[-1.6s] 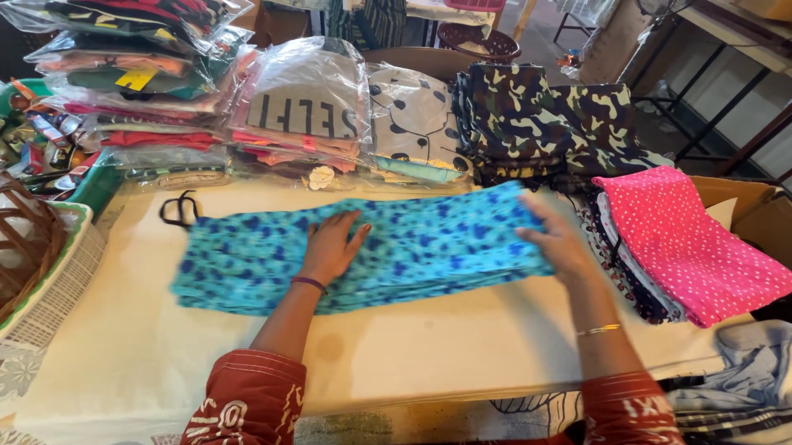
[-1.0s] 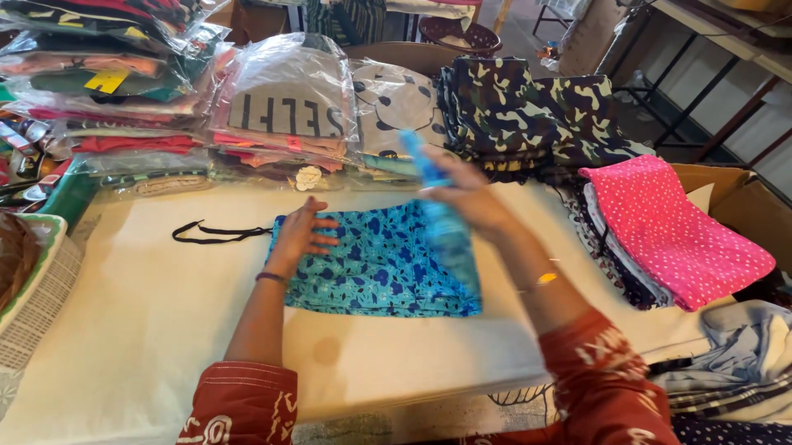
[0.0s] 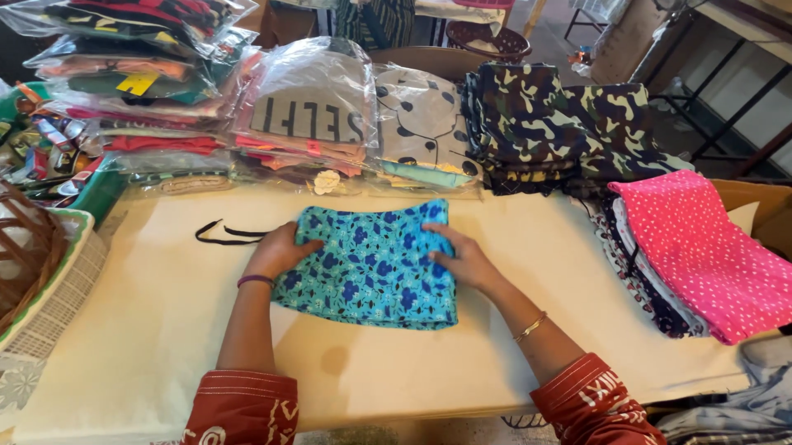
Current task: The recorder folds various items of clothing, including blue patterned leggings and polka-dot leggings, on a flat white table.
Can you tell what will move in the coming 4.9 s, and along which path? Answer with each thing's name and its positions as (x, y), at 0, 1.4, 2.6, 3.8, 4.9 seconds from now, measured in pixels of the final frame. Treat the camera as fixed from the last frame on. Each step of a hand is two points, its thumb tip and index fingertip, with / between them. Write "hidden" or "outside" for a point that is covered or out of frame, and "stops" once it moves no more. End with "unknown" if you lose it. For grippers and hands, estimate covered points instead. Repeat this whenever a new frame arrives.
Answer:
blue patterned leggings: (369, 268) (425, 264) (427, 268) (692, 181) (688, 223)
left hand: (321, 246)/(296, 242) (388, 263)/(403, 226) (374, 259)/(345, 247) (356, 236)/(346, 216) (356, 242)/(349, 221)
right hand: (429, 259)/(427, 225) (450, 266)/(432, 240) (474, 254)/(503, 219) (783, 155)/(745, 133) (744, 267)/outside

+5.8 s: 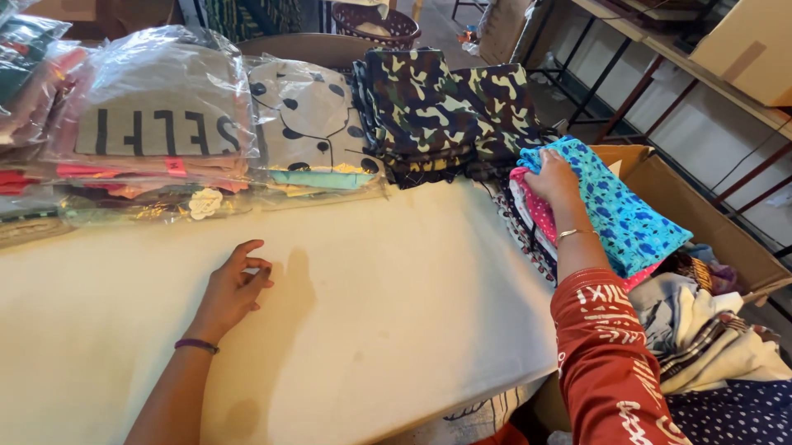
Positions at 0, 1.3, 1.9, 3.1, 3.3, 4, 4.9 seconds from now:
blue patterned leggings: (609, 208) (582, 192) (577, 188) (594, 203) stops
navy polka-dot leggings: (736, 418) (736, 418) (736, 418) hidden hidden (365, 421) (307, 399)
left hand: (266, 271)/(262, 244) (277, 270)/(274, 246) (279, 276)/(275, 253) (281, 271)/(281, 250) (292, 273)/(289, 250) (286, 307)/(292, 276) (135, 352)/(121, 285)
right hand: (525, 173)/(544, 146) (553, 189)/(568, 164) (636, 238)/(633, 222) unknown

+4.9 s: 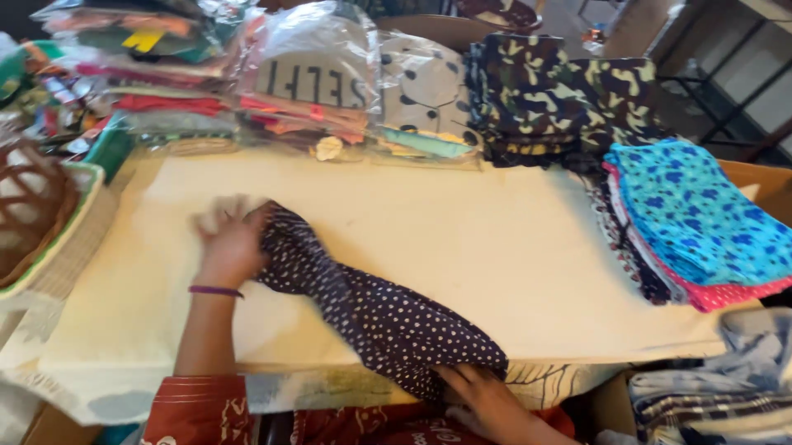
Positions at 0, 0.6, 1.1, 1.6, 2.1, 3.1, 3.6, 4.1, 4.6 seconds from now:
navy polka-dot leggings: (377, 315) (410, 343) (320, 329) (377, 234) (385, 266) (342, 330) (317, 245) (329, 211) (322, 218)
left hand: (261, 249)/(262, 196) (319, 239)/(308, 209) (32, 236)/(24, 222) (162, 172)/(124, 140) (422, 231)/(434, 198) (349, 175)/(351, 144) (159, 156)/(156, 119) (299, 164)/(281, 111) (217, 251)/(209, 257)
right hand: (450, 412)/(441, 362) (553, 416)/(548, 367) outside/(561, 392) (557, 202)/(567, 187) (515, 238)/(519, 235) (469, 328)/(462, 253) (505, 374)/(483, 352) (577, 210)/(582, 200) (537, 223)/(541, 206)

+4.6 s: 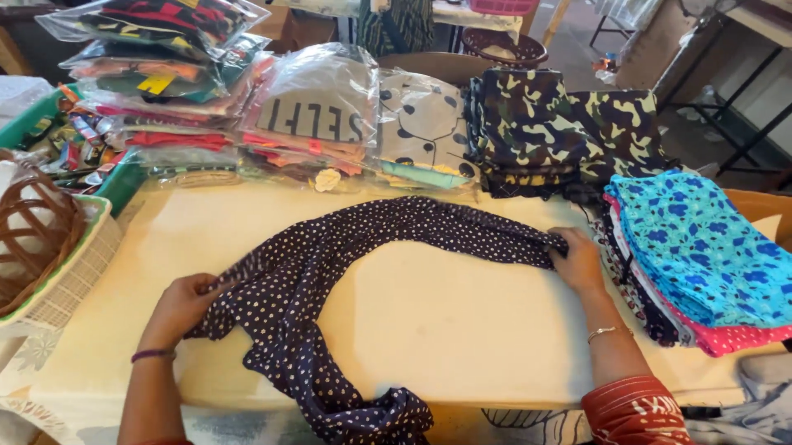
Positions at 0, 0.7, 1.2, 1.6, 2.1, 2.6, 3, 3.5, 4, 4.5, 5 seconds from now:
navy polka-dot leggings: (328, 247) (294, 245) (305, 259) (306, 258) (287, 271) (290, 262) (302, 242) (310, 249) (315, 242) (309, 239) (312, 250)
left hand: (227, 280)/(221, 286) (74, 247)/(40, 233) (191, 250)/(176, 267) (226, 318)/(223, 299) (155, 271)/(139, 270) (163, 234)/(157, 234) (121, 171)/(126, 174) (233, 195)/(227, 173) (340, 286)/(362, 270) (311, 280)/(330, 264) (297, 292)/(311, 287)
right hand: (546, 250)/(550, 234) (647, 219)/(644, 224) (570, 234)/(581, 229) (576, 237)/(588, 232) (578, 238)/(590, 234) (581, 233)/(591, 231) (586, 219)/(596, 216) (574, 229)/(584, 222) (564, 247)/(574, 215) (576, 240)/(578, 219) (584, 247)/(579, 224)

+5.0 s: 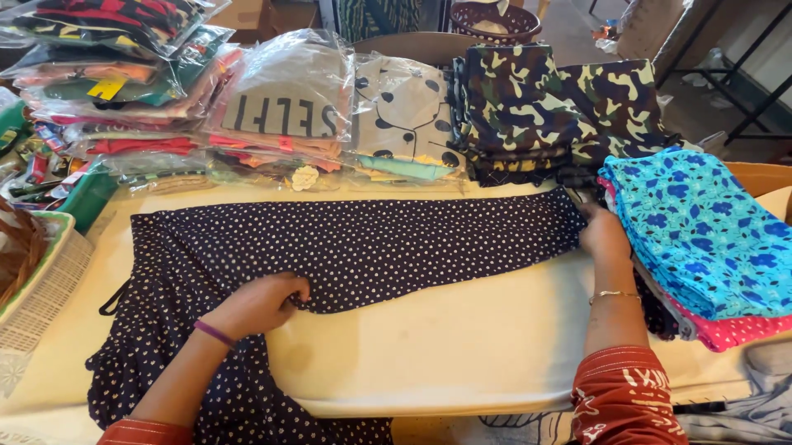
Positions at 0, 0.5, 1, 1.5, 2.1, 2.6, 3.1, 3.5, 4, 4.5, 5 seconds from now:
navy polka-dot leggings: (303, 250) (321, 265) (287, 249) (316, 267) (330, 257) (323, 258) (304, 245) (323, 255) (287, 258) (300, 261) (294, 259)
left hand: (289, 296)/(303, 290) (351, 249)/(355, 234) (372, 257)/(368, 220) (330, 233)/(319, 203) (325, 220)/(333, 203) (292, 200)/(295, 200) (391, 256)/(399, 229) (318, 215)/(307, 189) (393, 253)/(394, 218) (178, 227)/(139, 225) (179, 213)/(147, 199)
right hand: (587, 229)/(581, 204) (473, 230)/(470, 212) (464, 236)/(463, 213) (518, 215)/(526, 192) (531, 198)/(529, 191) (535, 192)/(537, 189) (425, 236)/(425, 225) (505, 209)/(515, 189) (426, 255)/(422, 224) (480, 215)/(487, 191) (469, 218)/(476, 194)

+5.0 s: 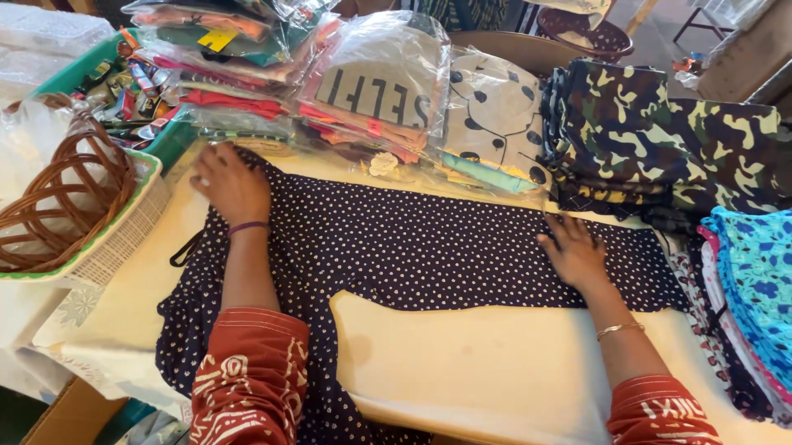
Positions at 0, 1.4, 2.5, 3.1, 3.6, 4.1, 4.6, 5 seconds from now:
navy polka-dot leggings: (353, 241) (374, 240) (386, 248) (376, 234) (385, 246) (361, 236) (352, 236) (367, 236)
left hand: (251, 171)/(225, 152) (323, 191)/(297, 166) (414, 224)/(416, 197) (482, 296)/(494, 261) (394, 209)/(382, 178) (437, 251)/(443, 220) (429, 247)/(425, 210) (488, 311)/(505, 289)
right hand: (538, 238)/(547, 214) (461, 278)/(449, 250) (549, 234)/(555, 210) (513, 244)/(516, 217) (576, 231)/(600, 207) (510, 249)/(513, 221) (566, 237)/(581, 216) (473, 287)/(466, 253)

